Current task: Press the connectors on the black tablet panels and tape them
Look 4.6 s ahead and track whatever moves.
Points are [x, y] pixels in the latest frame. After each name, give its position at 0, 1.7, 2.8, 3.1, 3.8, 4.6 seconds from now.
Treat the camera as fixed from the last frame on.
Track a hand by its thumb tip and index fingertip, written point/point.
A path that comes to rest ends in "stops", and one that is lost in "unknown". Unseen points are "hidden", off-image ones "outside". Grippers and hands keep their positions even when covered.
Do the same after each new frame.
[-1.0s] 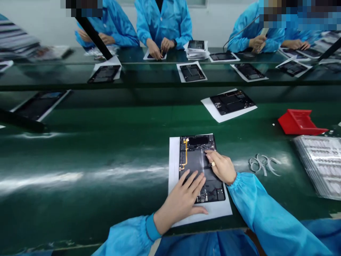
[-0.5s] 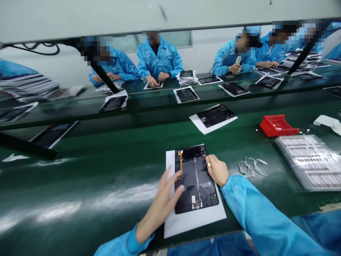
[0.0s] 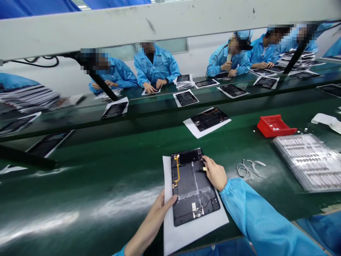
black tablet panel on white sheet: [194, 186] [141, 130] stops
black tablet panel on white sheet: [209, 119] [199, 120] [182, 188] [186, 190] stops
black tweezers with cream band: [205, 169] [208, 162] [205, 160] [207, 172] [207, 159] [205, 158]
left hand: [177, 193]/[177, 185] [184, 124]/[185, 124] [182, 247]/[192, 234] [179, 231]/[179, 237] [189, 167]/[190, 168] [189, 168]/[188, 170]
right hand: [208, 165]/[202, 157] [209, 158]/[203, 154] [196, 171]/[202, 153] [199, 178]/[198, 172] [197, 163]/[199, 164] [194, 162]/[197, 162]

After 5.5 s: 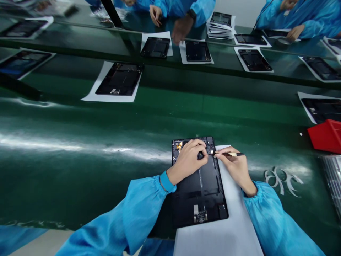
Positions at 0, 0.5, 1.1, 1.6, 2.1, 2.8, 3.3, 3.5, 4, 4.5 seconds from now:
black tablet panel on white sheet: [198, 181] [198, 181] [198, 181] [203, 182] [204, 177] [212, 202] [212, 198] stops
black tweezers with cream band: [232, 154] [234, 154] [238, 156] [227, 158] [232, 161] [219, 168] [216, 168] [214, 167] [211, 174] outside
left hand: [205, 156]/[206, 158] [205, 155]/[205, 157] [207, 154]/[210, 148] [169, 199]/[174, 183] [181, 187]/[180, 164] [182, 181]/[187, 172] outside outside outside outside
right hand: [216, 154]/[218, 154] [217, 154]/[219, 155] [222, 154]/[224, 154] [225, 160]/[221, 162] [227, 162]/[222, 159] [217, 173]/[213, 166] [214, 173]/[212, 166] [213, 172]/[211, 167] [214, 179]/[211, 179] outside

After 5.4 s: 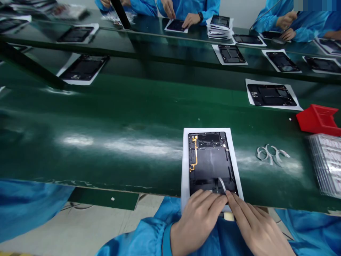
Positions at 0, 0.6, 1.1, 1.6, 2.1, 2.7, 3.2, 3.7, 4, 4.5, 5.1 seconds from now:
black tablet panel on white sheet: [212, 167] [212, 167] [212, 167] [212, 167] [212, 167] [212, 167] [213, 167] [214, 169] [192, 141] [173, 83] [169, 81]
black tablet panel on white sheet: [272, 95] [272, 95] [272, 95] [272, 95] [272, 95] [272, 95] [272, 95] [272, 95] [272, 95] [272, 95] [241, 79]
black tweezers with cream band: [229, 215] [241, 174] [288, 159] [225, 168] [225, 169] [229, 201] [221, 161] [225, 158] [236, 154] [235, 153] [239, 151]
thin white backing strip: [222, 185] [224, 185] [274, 149] [272, 146] [272, 146] [272, 146] [272, 146] [272, 146] [272, 146] hidden hidden
left hand: [221, 205]/[228, 200] [193, 229]/[197, 224] [209, 208]/[218, 203] [215, 147]/[213, 148] [215, 147]/[212, 147] [216, 148]/[212, 145] [192, 151]/[190, 138] [196, 177]/[197, 167] [179, 143]/[175, 137] [166, 79]/[163, 74] [206, 89]/[202, 89]
right hand: [246, 214]/[228, 196] [241, 173]/[236, 171] [284, 157]/[284, 160] [229, 169]/[221, 161] [229, 169]/[220, 162] [225, 185]/[215, 174] [223, 160]/[213, 148] [226, 157]/[218, 147] [234, 151]/[227, 144] [234, 151]/[228, 145] [236, 148]/[229, 145]

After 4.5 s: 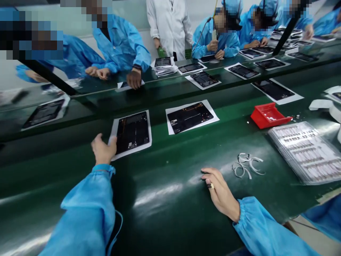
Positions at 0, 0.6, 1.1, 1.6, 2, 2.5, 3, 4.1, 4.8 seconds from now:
black tablet panel on white sheet: [132, 132] [83, 143] stops
black tablet panel on white sheet: [190, 117] [185, 118] [182, 119] [183, 159] [187, 163] [187, 164] [189, 187] [187, 198] [187, 198]
black tweezers with cream band: [211, 186] [215, 180] [216, 177] [217, 173] [209, 179] [210, 176] [214, 186] [214, 163] [211, 162]
left hand: [118, 136]/[113, 133] [167, 123]/[165, 125] [165, 123]/[164, 123] [190, 183]/[189, 176] [138, 159]/[138, 154] [132, 157]/[127, 152] [167, 210]/[168, 192] [190, 170]/[191, 171] [190, 170]/[191, 171]
right hand: [210, 183]/[201, 180] [212, 178]/[204, 178] [212, 176]/[206, 176] [212, 173]/[206, 161] [208, 178]/[200, 171] [211, 177]/[203, 171] [214, 187]/[204, 181] [200, 167]/[202, 168] [197, 167]/[198, 166]

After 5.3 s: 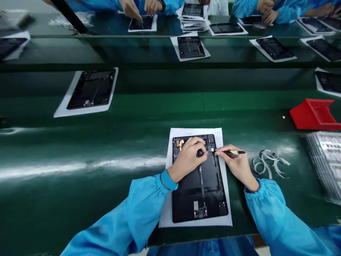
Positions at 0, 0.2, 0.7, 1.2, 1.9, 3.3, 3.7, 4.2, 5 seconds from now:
black tweezers with cream band: [234, 152] [236, 152] [238, 153] [241, 150] outside [283, 170] [214, 184] [211, 185] [217, 193]
thin white backing strip: hidden hidden hidden hidden [200, 207] [271, 158] [269, 156] stops
left hand: [205, 153]/[206, 155] [205, 152]/[205, 155] [206, 152]/[207, 153] [200, 156]/[201, 153] [197, 239]/[194, 235] outside [202, 157]/[200, 156] [202, 154]/[200, 154] [203, 154]/[200, 152]
right hand: [217, 152]/[217, 152] [219, 151]/[219, 152] [221, 152]/[222, 152] [234, 149]/[225, 151] [212, 239]/[190, 229] [287, 173]/[281, 167] [220, 183]/[210, 173] [217, 183]/[205, 175] [214, 189]/[206, 181]

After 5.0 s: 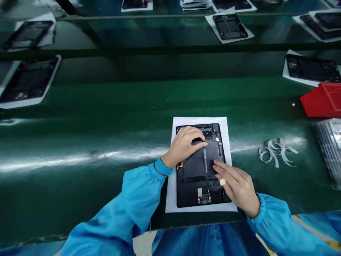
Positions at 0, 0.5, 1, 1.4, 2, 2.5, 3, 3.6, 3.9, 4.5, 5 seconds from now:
black tablet panel on white sheet: [202, 165] [202, 165] [202, 165] [206, 174] [215, 173] [175, 79] [136, 53] stops
black tweezers with cream band: [222, 181] [209, 155] [223, 149] [221, 146] [226, 142] [232, 136] [233, 135] [225, 116] stops
left hand: [207, 143]/[205, 142] [189, 130]/[193, 130] [214, 225]/[210, 182] [158, 176]/[157, 160] [180, 180]/[171, 168] [152, 89]/[149, 84] [187, 110]/[185, 101] [215, 130]/[220, 117] stops
right hand: [220, 178]/[211, 170] [211, 156]/[203, 155] [219, 147]/[211, 146] [221, 146]/[214, 141] [227, 142]/[219, 142] [231, 135]/[223, 137] [230, 133]/[221, 136] [223, 115]/[215, 117] [223, 116]/[214, 118] stops

